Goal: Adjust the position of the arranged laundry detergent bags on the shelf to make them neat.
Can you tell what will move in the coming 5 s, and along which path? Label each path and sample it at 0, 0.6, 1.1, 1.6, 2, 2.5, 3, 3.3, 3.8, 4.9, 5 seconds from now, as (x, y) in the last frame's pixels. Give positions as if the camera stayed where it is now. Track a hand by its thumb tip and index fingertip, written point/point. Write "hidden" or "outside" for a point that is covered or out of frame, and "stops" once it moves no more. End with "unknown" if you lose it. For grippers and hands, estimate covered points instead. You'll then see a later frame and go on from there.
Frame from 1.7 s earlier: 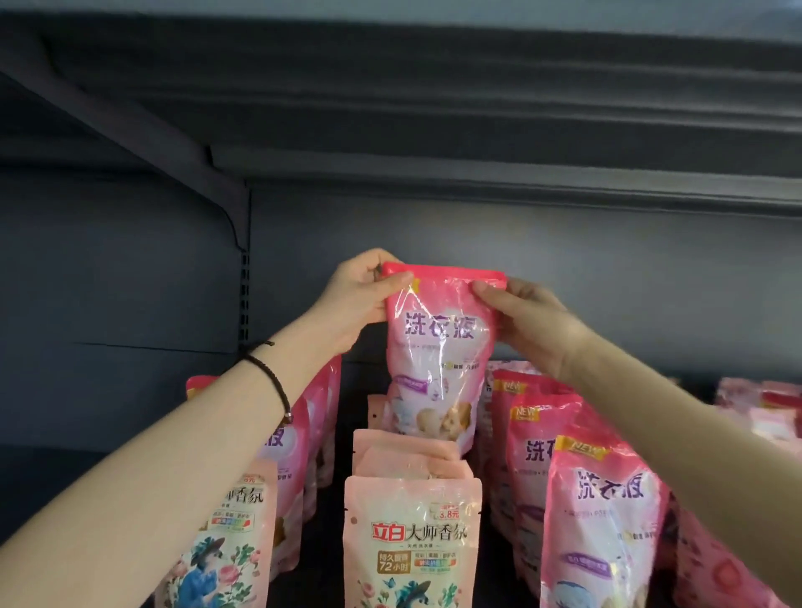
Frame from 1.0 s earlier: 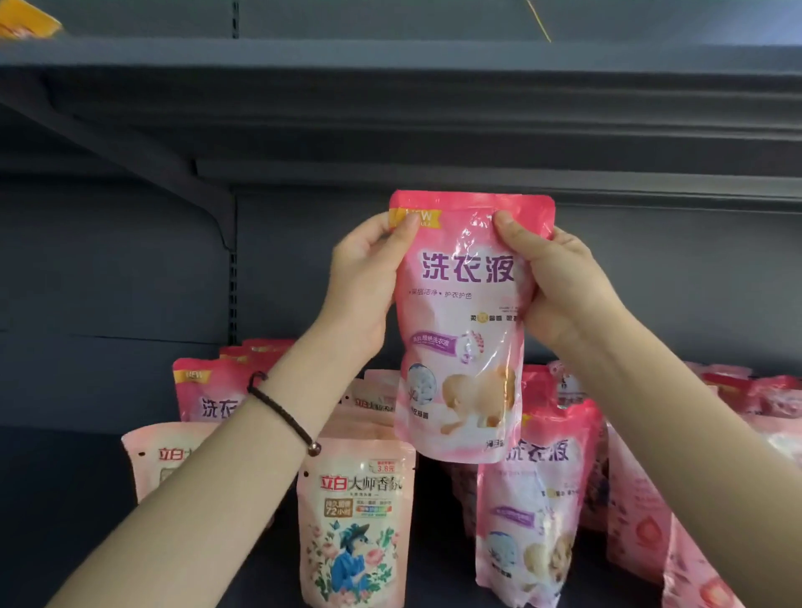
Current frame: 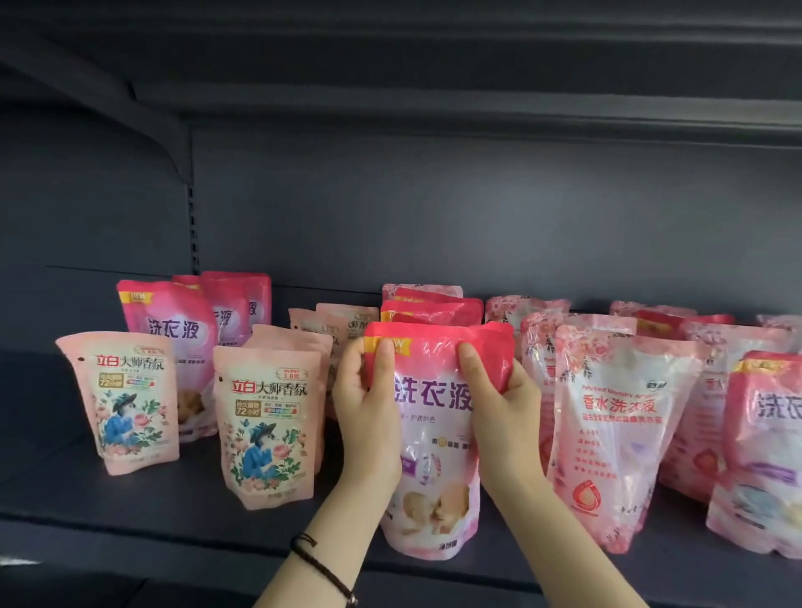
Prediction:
hot pink detergent pouch with baby picture: (434, 439) (431, 433) (433, 419) stops
pale pink floral detergent pouch: (422, 291) (422, 291) (422, 291) (422, 291) (422, 291) (428, 287) (441, 226) (469, 203) (519, 185) (685, 473) (675, 456)
left hand: (389, 336)/(396, 343) (401, 411)/(396, 377) (407, 395)/(393, 368) (431, 309)/(427, 307) (398, 274)/(401, 267) (393, 277)/(393, 282) (411, 162)/(418, 166) (435, 149)/(440, 152) (472, 90)/(488, 104) (607, 381)/(602, 381) (602, 374)/(599, 370)
right hand: (461, 346)/(451, 355) (443, 435)/(471, 402) (434, 420)/(460, 392) (481, 320)/(460, 307) (457, 280)/(450, 277) (461, 286)/(471, 286) (455, 190)/(451, 189) (490, 150)/(482, 152) (559, 103)/(552, 110) (702, 370)/(715, 429) (692, 364)/(694, 419)

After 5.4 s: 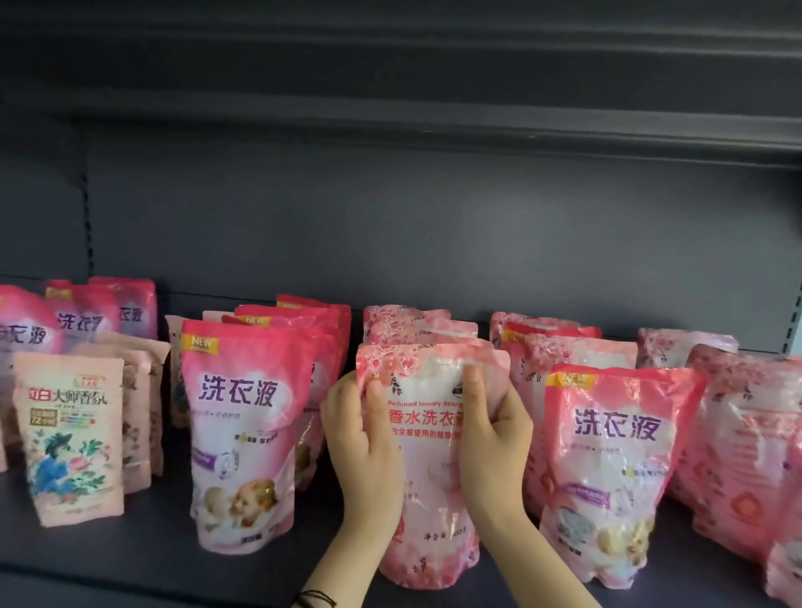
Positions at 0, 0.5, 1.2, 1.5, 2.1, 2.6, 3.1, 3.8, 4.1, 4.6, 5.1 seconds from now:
pale pink floral detergent pouch: (430, 461) (425, 459) (545, 492) (525, 478) (571, 467) (547, 469) stops
hot pink detergent pouch with baby picture: (612, 474) (612, 474) (612, 474) (620, 471) (781, 473) (711, 513) (699, 509) (313, 480) (208, 474) (214, 452) (230, 437)
left hand: (372, 381)/(386, 384) (364, 422)/(389, 410) (470, 444)/(497, 433) (452, 437)/(487, 437) (504, 430)/(540, 419) (693, 448)/(686, 441) (661, 446)/(654, 474) (218, 400)/(250, 428) (123, 412)/(156, 418) (157, 387)/(176, 400) (182, 382)/(202, 389)
right hand: (473, 369)/(465, 412) (474, 430)/(460, 466) (630, 456)/(637, 440) (672, 382)/(650, 374) outside (786, 399)/(773, 418) (786, 471)/(747, 480) (349, 416)/(360, 405) (239, 420)/(246, 420) (251, 403)/(249, 402) (273, 390)/(265, 403)

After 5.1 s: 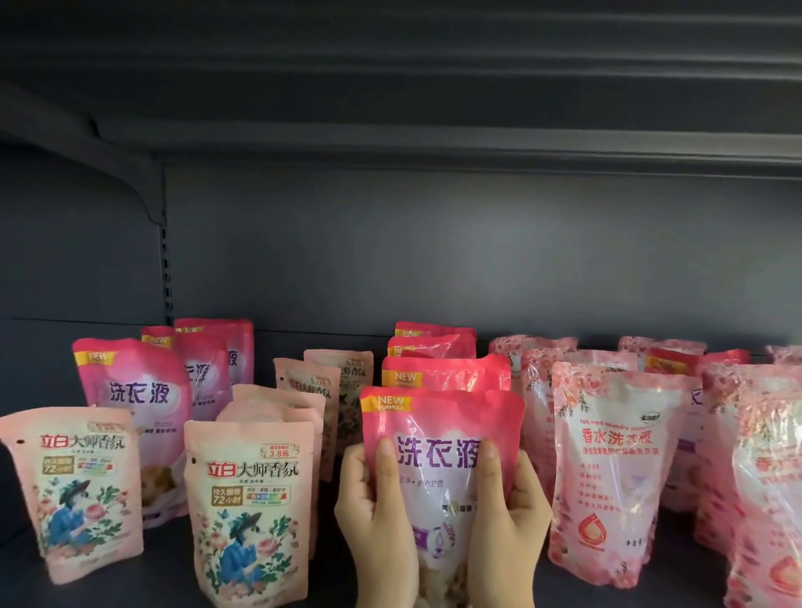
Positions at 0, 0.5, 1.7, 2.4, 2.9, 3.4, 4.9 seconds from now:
pale pink floral detergent pouch: (610, 473) (610, 473) (610, 473) (640, 352) (780, 429) outside outside
left hand: (386, 444)/(403, 450) (386, 438)/(404, 439) (606, 381)/(587, 345) (606, 251)/(600, 263) (716, 265)/(709, 294) outside outside
right hand: (488, 446)/(469, 460) (488, 445)/(466, 450) (647, 386)/(634, 370) (691, 269)/(673, 270) outside outside outside

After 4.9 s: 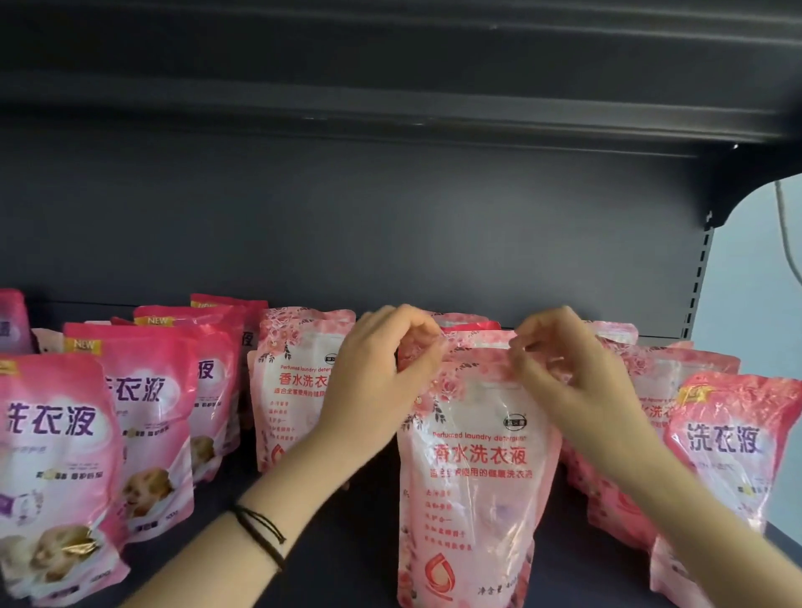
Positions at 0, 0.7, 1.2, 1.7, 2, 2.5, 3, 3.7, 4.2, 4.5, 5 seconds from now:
pale pink floral detergent pouch: (476, 483) (498, 470) stops
hot pink detergent pouch with baby picture: (470, 326) (443, 338) (428, 277) (327, 242) (221, 279) (194, 454) (267, 468) (283, 448) stops
pale pink floral detergent pouch: (294, 401) (294, 401) (294, 401) (294, 401) (294, 401) (294, 401) (294, 401) (294, 401) (329, 342) (331, 275) (352, 223)
left hand: (447, 344)/(443, 341) (422, 318)/(423, 322) (379, 196)/(387, 207) (276, 145)/(294, 168) (138, 144)/(168, 183) (99, 312)/(153, 359) (199, 374)/(193, 442) (268, 304)/(285, 291) (282, 327)/(265, 313) (288, 193)/(297, 189) (273, 113)/(296, 111)
right hand: (507, 358)/(512, 347) (487, 335)/(493, 335) (457, 192)/(454, 199) (369, 105)/(361, 119) (261, 98)/(245, 119) (246, 328)/(225, 342) (299, 368)/(296, 396) (317, 321)/(314, 327) (342, 326)/(352, 320) (327, 205)/(331, 209) (335, 119)/(329, 128)

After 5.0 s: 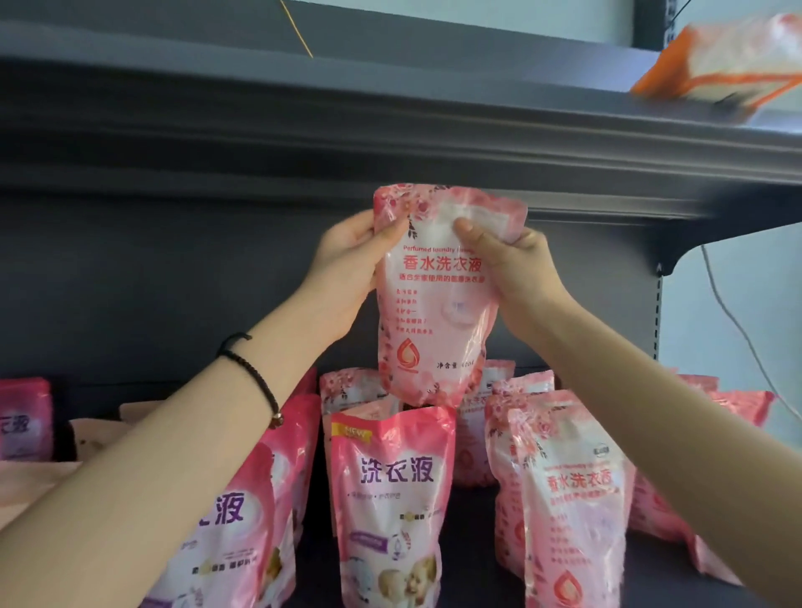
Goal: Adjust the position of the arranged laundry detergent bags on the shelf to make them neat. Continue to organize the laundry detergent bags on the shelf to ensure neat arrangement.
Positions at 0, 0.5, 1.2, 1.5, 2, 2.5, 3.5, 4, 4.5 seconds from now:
pale pink floral detergent pouch: (439, 297) (566, 400) (598, 551) (590, 541) (556, 499) (553, 484) stops
pale pink floral detergent pouch: (524, 385) (524, 385) (524, 385) (524, 385) (524, 385) (524, 385) (496, 371) (483, 369) (477, 380)
left hand: (407, 223)/(413, 217) (527, 288)/(537, 288) (560, 451)/(585, 440) (544, 450)/(550, 436) (513, 421)/(523, 409) (532, 406)/(532, 376) (470, 377)/(456, 371) (454, 357)/(449, 353) (451, 383)/(440, 381)
right hand: (455, 226)/(449, 233) (589, 300)/(575, 304) (615, 438)/(630, 448) (599, 430)/(628, 416) (567, 411)/(588, 403) (606, 378)/(610, 365) (518, 361)/(525, 359) (507, 352)/(508, 356) (504, 376)/(505, 377)

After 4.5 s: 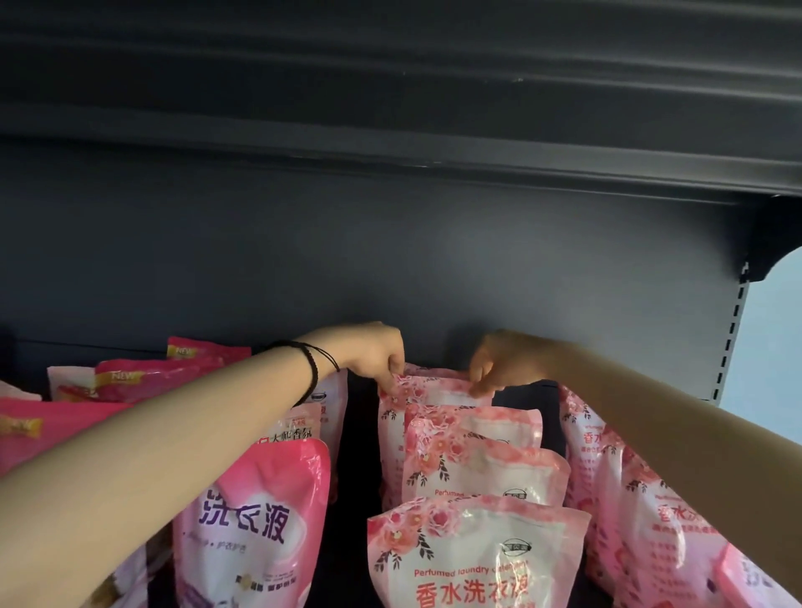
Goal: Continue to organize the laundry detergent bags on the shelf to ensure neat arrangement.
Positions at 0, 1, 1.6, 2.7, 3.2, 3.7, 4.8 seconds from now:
small peach pouch with lady illustration: (291, 426) (291, 426) (291, 426) (246, 343) (26, 278) outside outside
left hand: (398, 394)/(387, 389) (408, 391)/(412, 398) (231, 404)/(242, 393) (209, 272)/(210, 278) outside/(2, 213) outside outside
right hand: (471, 394)/(476, 395) (484, 418)/(483, 419) (372, 393)/(372, 393) (284, 287)/(284, 286) (80, 164)/(52, 167) outside outside

